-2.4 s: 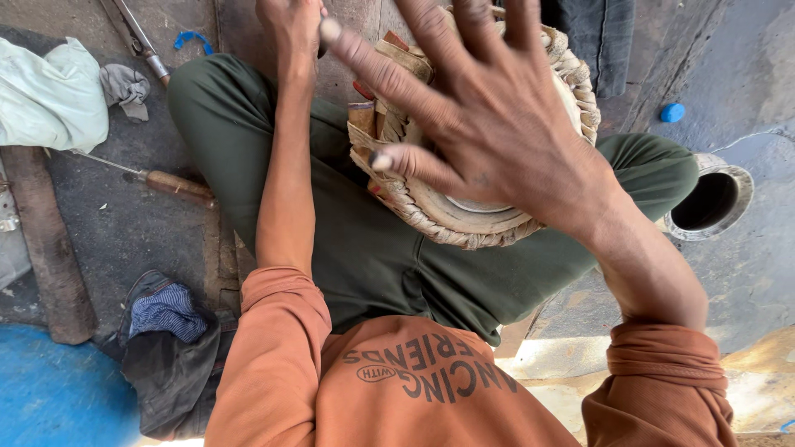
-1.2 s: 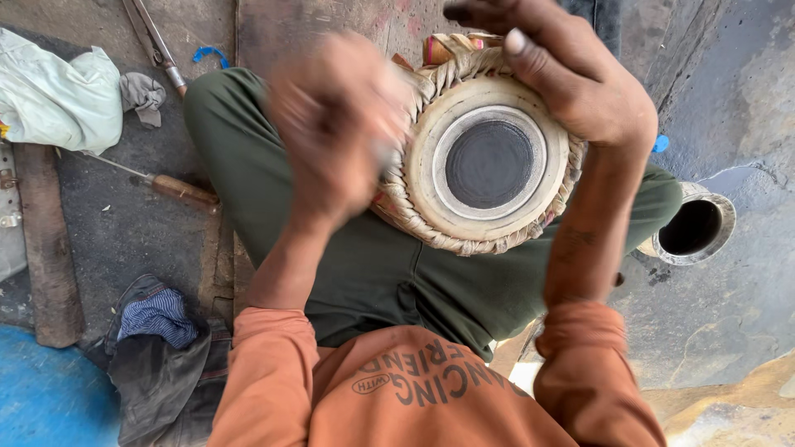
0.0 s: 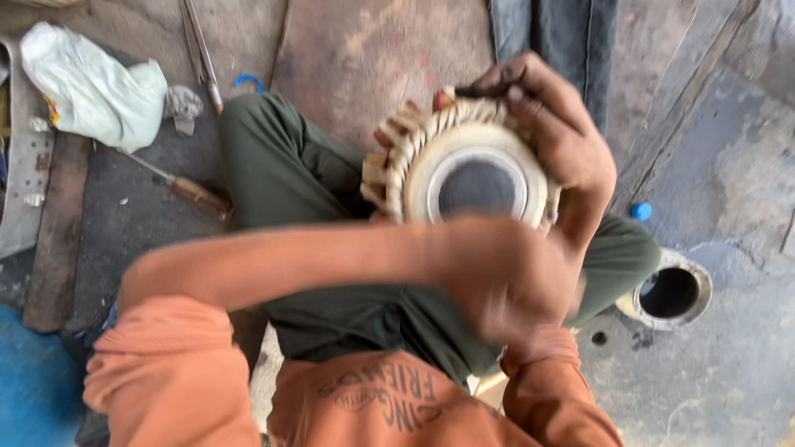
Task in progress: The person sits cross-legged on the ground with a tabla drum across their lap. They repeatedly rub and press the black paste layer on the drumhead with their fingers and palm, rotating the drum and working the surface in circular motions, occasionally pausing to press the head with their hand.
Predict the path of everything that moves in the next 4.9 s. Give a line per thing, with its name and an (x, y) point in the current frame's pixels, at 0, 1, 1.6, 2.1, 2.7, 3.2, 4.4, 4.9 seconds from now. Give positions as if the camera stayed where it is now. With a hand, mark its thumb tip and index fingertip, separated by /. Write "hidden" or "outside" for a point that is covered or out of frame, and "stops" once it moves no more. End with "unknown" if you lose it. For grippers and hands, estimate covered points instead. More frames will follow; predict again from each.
right hand: (521, 108)/(502, 108) (524, 113)/(509, 105) (527, 96)/(511, 85) (529, 102)/(520, 96) (533, 86)/(517, 62) (524, 103)/(522, 68) (534, 93)/(519, 75) (540, 74)/(527, 65)

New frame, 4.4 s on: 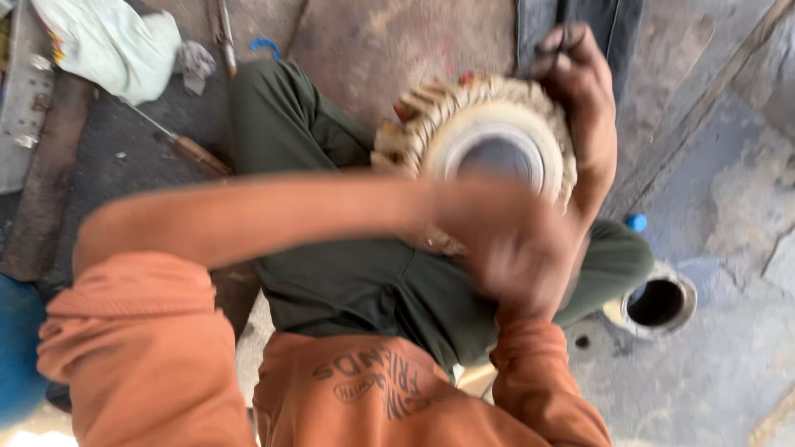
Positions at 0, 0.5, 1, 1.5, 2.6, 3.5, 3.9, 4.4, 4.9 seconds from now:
smooth black stone: hidden (479, 196) (599, 100) hidden hidden hidden (557, 192) (601, 204) (633, 214)
right hand: (553, 87)/(540, 68) (562, 68)/(550, 58) (547, 83)/(547, 64) (560, 99)/(553, 87) (502, 161)/(512, 125) (698, 151)/(670, 139) (636, 218)/(615, 182) (496, 92)/(517, 69) (694, 181)/(680, 183)

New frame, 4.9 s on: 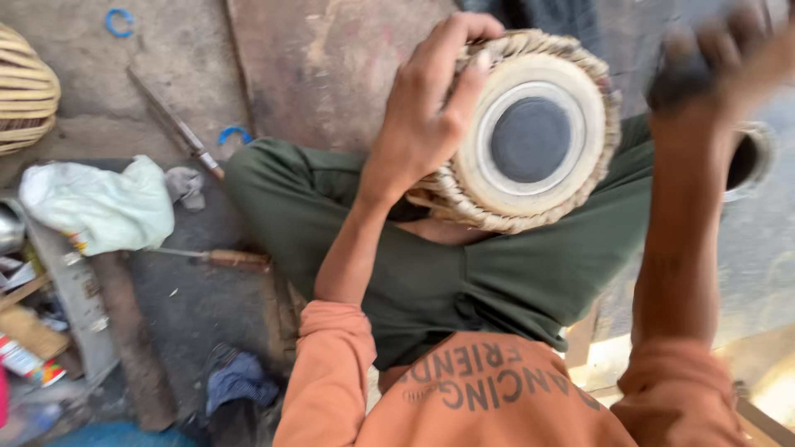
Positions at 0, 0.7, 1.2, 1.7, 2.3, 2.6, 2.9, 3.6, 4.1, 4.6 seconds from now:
smooth black stone: (681, 84) (668, 160) hidden hidden (507, 267) (520, 253) stops
left hand: (481, 56)/(489, 33) (459, 78)/(463, 48) (468, 64)/(480, 42) (457, 55)/(475, 31) (456, 60)/(469, 48) (457, 64)/(469, 51) (459, 64)/(468, 49) (460, 67)/(469, 50) (460, 68)/(468, 52) (463, 68)/(472, 47)
right hand: (736, 15)/(717, 23) (769, 155)/(724, 130) (430, 154)/(442, 139) unknown

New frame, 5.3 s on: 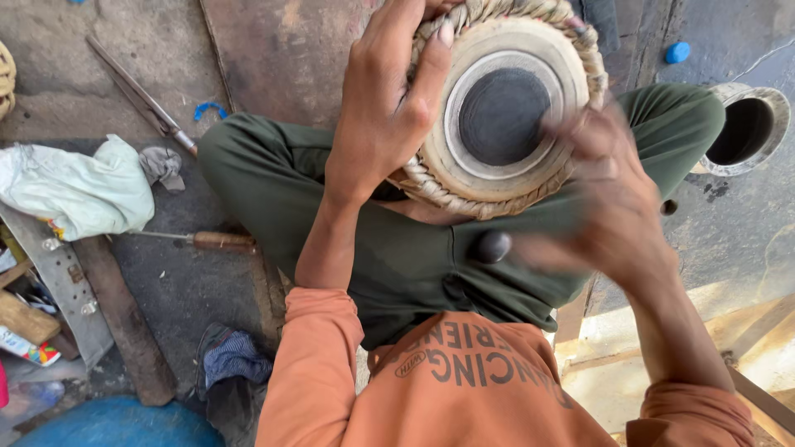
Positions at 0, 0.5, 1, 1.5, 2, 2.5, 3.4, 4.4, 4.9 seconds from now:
tabla drum: (497, 109) (499, 111) (491, 103) (491, 103) (491, 103) (491, 103) (490, 101) (474, 95) (486, 94)
smooth black stone: (492, 247) (492, 247) (492, 247) (494, 285) (496, 309) (415, 147) (429, 107) hidden hidden
left hand: (441, 35)/(450, 10) (443, 35)/(448, 16) (485, 230)/(478, 222) (496, 249)/(508, 227) (521, 320)/(509, 299) (393, 123)/(411, 121) outside/(430, 81) (665, 101)/(651, 105) (619, 103)/(599, 107)
right hand: (481, 245)/(467, 183) (484, 219)/(466, 185) (511, 223)/(524, 139) (507, 230)/(495, 163) (499, 231)/(478, 184) (501, 217)/(493, 150) outside (552, 8)/outside outside

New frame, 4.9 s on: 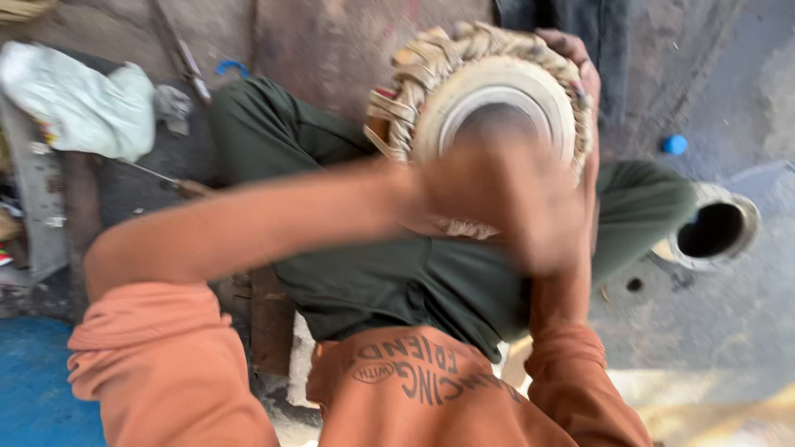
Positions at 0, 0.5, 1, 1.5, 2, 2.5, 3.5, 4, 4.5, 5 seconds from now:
tabla drum: (484, 130) (484, 142) (477, 130) (470, 142) (463, 133) (463, 127) (458, 138) (459, 140) (466, 131) (460, 140)
smooth black stone: hidden hidden (488, 172) (491, 182) (494, 193) (497, 204) hidden hidden hidden hidden
left hand: (589, 167)/(569, 166) (568, 108)/(540, 109) (566, 214)/(535, 213) (594, 129)/(555, 133) (594, 162)/(548, 166) (595, 218)/(545, 218) (591, 180)/(528, 185) (598, 82)/(523, 107) (594, 192)/(518, 199) (291, 12)/(269, 88)
right hand: (571, 62)/(549, 32) (567, 83)/(545, 51) (561, 52)/(536, 47) (543, 70)/(526, 67) (513, 84)/(515, 81) (528, 65)/(521, 64) (549, 40)/(544, 43) (556, 40)/(548, 39) (567, 48)/(554, 63) (551, 43)/(568, 26)

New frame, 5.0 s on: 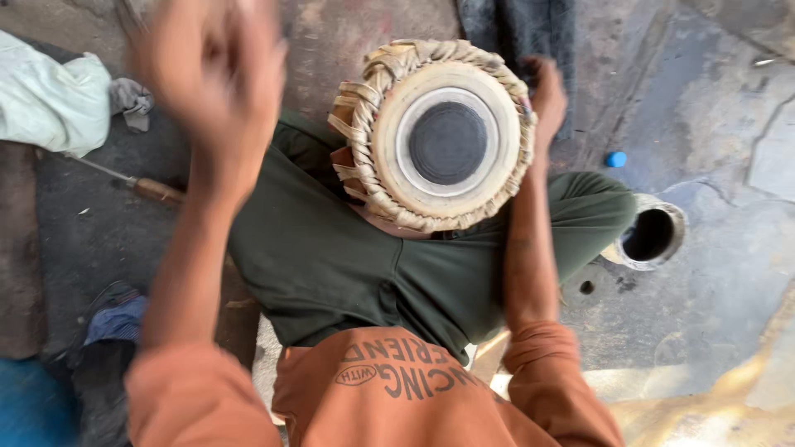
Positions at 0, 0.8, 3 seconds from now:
left hand: (277, 2)/(250, 75) (276, 233)/(267, 268) (272, 234)/(261, 269)
right hand: (511, 65)/(525, 51) (710, 153)/(755, 146) unknown

